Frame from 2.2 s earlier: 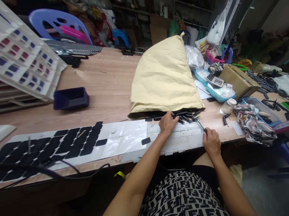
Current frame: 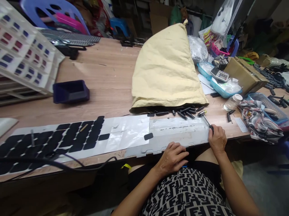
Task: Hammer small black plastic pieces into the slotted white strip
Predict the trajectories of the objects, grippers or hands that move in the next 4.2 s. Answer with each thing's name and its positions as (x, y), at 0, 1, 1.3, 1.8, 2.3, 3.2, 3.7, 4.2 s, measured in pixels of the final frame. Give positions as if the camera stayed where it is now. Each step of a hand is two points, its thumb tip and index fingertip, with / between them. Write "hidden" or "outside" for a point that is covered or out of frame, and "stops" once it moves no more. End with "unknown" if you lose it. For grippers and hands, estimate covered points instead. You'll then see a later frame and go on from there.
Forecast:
small metal hammer: (207, 122) (200, 127) (192, 129) (186, 131) (208, 122) (207, 123) (198, 126) (191, 128)
small black plastic piece: hidden (181, 122) (180, 122) (179, 122) (188, 147) hidden hidden hidden
small black plastic piece: hidden hidden hidden hidden hidden (170, 114) (182, 122) (180, 122)
left hand: (187, 158)/(189, 153) (181, 124)/(181, 121) (181, 124)/(181, 122) (181, 124)/(180, 123) (186, 147)/(186, 144) (171, 117)/(169, 117) (180, 124)/(180, 122) (179, 124)/(180, 122)
right hand: (211, 129)/(212, 126) (204, 135)/(201, 132) (197, 136)/(194, 132) (193, 137)/(189, 134) (211, 130)/(212, 126) (211, 129)/(211, 126) (203, 133)/(200, 130) (196, 136)/(193, 132)

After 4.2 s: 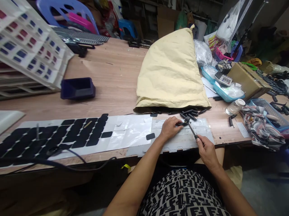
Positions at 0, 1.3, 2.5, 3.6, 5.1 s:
small metal hammer: (193, 131) (210, 126) (193, 131) (214, 127) (195, 129)
small black plastic piece: hidden hidden (181, 122) (185, 145) hidden
left hand: (181, 126)/(182, 124) (183, 147)/(184, 141) (182, 124)/(183, 122) (183, 145)/(185, 142) (182, 124)/(183, 120)
right hand: (198, 139)/(194, 135) (213, 133)/(214, 130) (198, 138)/(195, 135) (218, 135)/(218, 132) (201, 139)/(198, 137)

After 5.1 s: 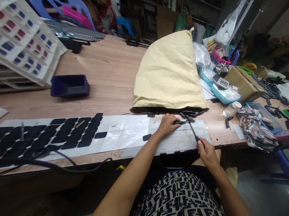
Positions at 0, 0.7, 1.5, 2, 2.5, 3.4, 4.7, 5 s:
small metal hammer: (193, 131) (187, 131) (210, 129) (209, 128) (208, 127) (189, 133) (211, 126) (211, 126)
small black plastic piece: (180, 122) (178, 123) (186, 156) hidden hidden hidden hidden hidden
small black plastic piece: hidden hidden hidden (175, 113) (180, 122) (177, 122) hidden hidden
small black plastic piece: hidden hidden hidden hidden hidden hidden (182, 115) (178, 123)
left hand: (180, 125)/(180, 122) (179, 124)/(180, 123) (182, 157)/(187, 154) (176, 116)/(176, 113) (179, 124)/(179, 123) (180, 124)/(180, 122) (182, 118)/(183, 116) (180, 125)/(180, 121)
right hand: (199, 141)/(196, 138) (192, 141)/(189, 135) (210, 130)/(208, 135) (210, 131)/(206, 136) (208, 132)/(205, 135) (193, 141)/(190, 135) (211, 132)/(210, 129) (211, 133)/(210, 129)

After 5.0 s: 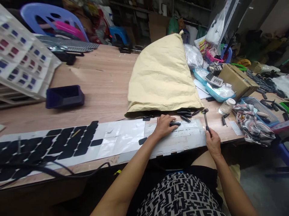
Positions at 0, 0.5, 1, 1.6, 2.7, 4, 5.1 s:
small metal hammer: (207, 124) (190, 130) (182, 133) (206, 126) (204, 125) (196, 127) (205, 125)
small black plastic piece: (175, 124) (175, 122) (173, 122) (180, 140) hidden hidden hidden
small black plastic piece: hidden hidden hidden hidden (177, 122) (177, 122) (175, 154)
left hand: (177, 126)/(176, 121) (176, 124)/(176, 122) (176, 124)/(176, 122) (180, 142)/(180, 139) (177, 124)/(178, 120) (176, 123)/(177, 122) (180, 151)/(180, 150)
right hand: (207, 131)/(206, 127) (192, 139)/(190, 133) (186, 140)/(183, 135) (206, 128)/(203, 132) (204, 130)/(201, 132) (197, 134)/(196, 130) (206, 129)/(203, 130)

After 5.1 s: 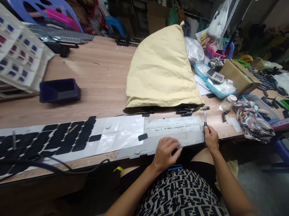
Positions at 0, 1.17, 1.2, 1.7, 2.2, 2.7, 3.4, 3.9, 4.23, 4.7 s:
small metal hammer: (205, 122) (189, 129) (189, 129) (185, 129) (202, 122) (205, 122) (205, 123) (196, 125) (190, 129) (186, 132)
small black plastic piece: hidden (175, 121) (175, 121) (175, 120) (176, 120) (184, 157) hidden hidden hidden hidden
small black plastic piece: hidden hidden hidden hidden hidden hidden (187, 114) (177, 121) stops
left hand: (180, 147)/(180, 146) (176, 122)/(176, 119) (176, 122)/(176, 119) (176, 122)/(177, 119) (176, 122)/(176, 120) (180, 156)/(182, 154) (187, 115)/(186, 115) (177, 123)/(177, 121) stops
right hand: (206, 126)/(203, 127) (193, 137)/(191, 132) (192, 137)/(190, 132) (188, 137)/(186, 133) (203, 129)/(202, 126) (205, 127)/(204, 125) (205, 128)/(204, 125) (198, 133)/(197, 129) (193, 138)/(191, 133) (189, 140)/(187, 135)

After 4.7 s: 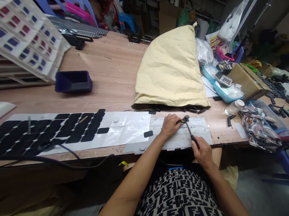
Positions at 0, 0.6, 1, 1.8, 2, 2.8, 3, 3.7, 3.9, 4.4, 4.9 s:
small metal hammer: (191, 134) (213, 125) (213, 125) (213, 126) (213, 126) (194, 132) (192, 133) (211, 125) stops
small black plastic piece: (181, 121) (190, 152) hidden hidden hidden hidden hidden hidden hidden hidden hidden
small black plastic piece: hidden hidden hidden (185, 123) (182, 123) (182, 122) (182, 121) (186, 132) (187, 155) hidden hidden
left hand: (182, 123)/(183, 121) (187, 151)/(188, 149) (187, 145)/(188, 140) (185, 124)/(186, 123) (183, 126)/(184, 121) (182, 123)/(184, 122) (183, 123)/(184, 122) (185, 133)/(186, 132) (184, 155)/(188, 152) (185, 160)/(183, 155) (191, 114)/(191, 112)
right hand: (194, 141)/(192, 136) (213, 130)/(211, 128) (213, 130)/(211, 128) (213, 130)/(211, 129) (213, 130)/(211, 129) (197, 141)/(195, 136) (194, 142)/(192, 136) (212, 128)/(210, 128) stops

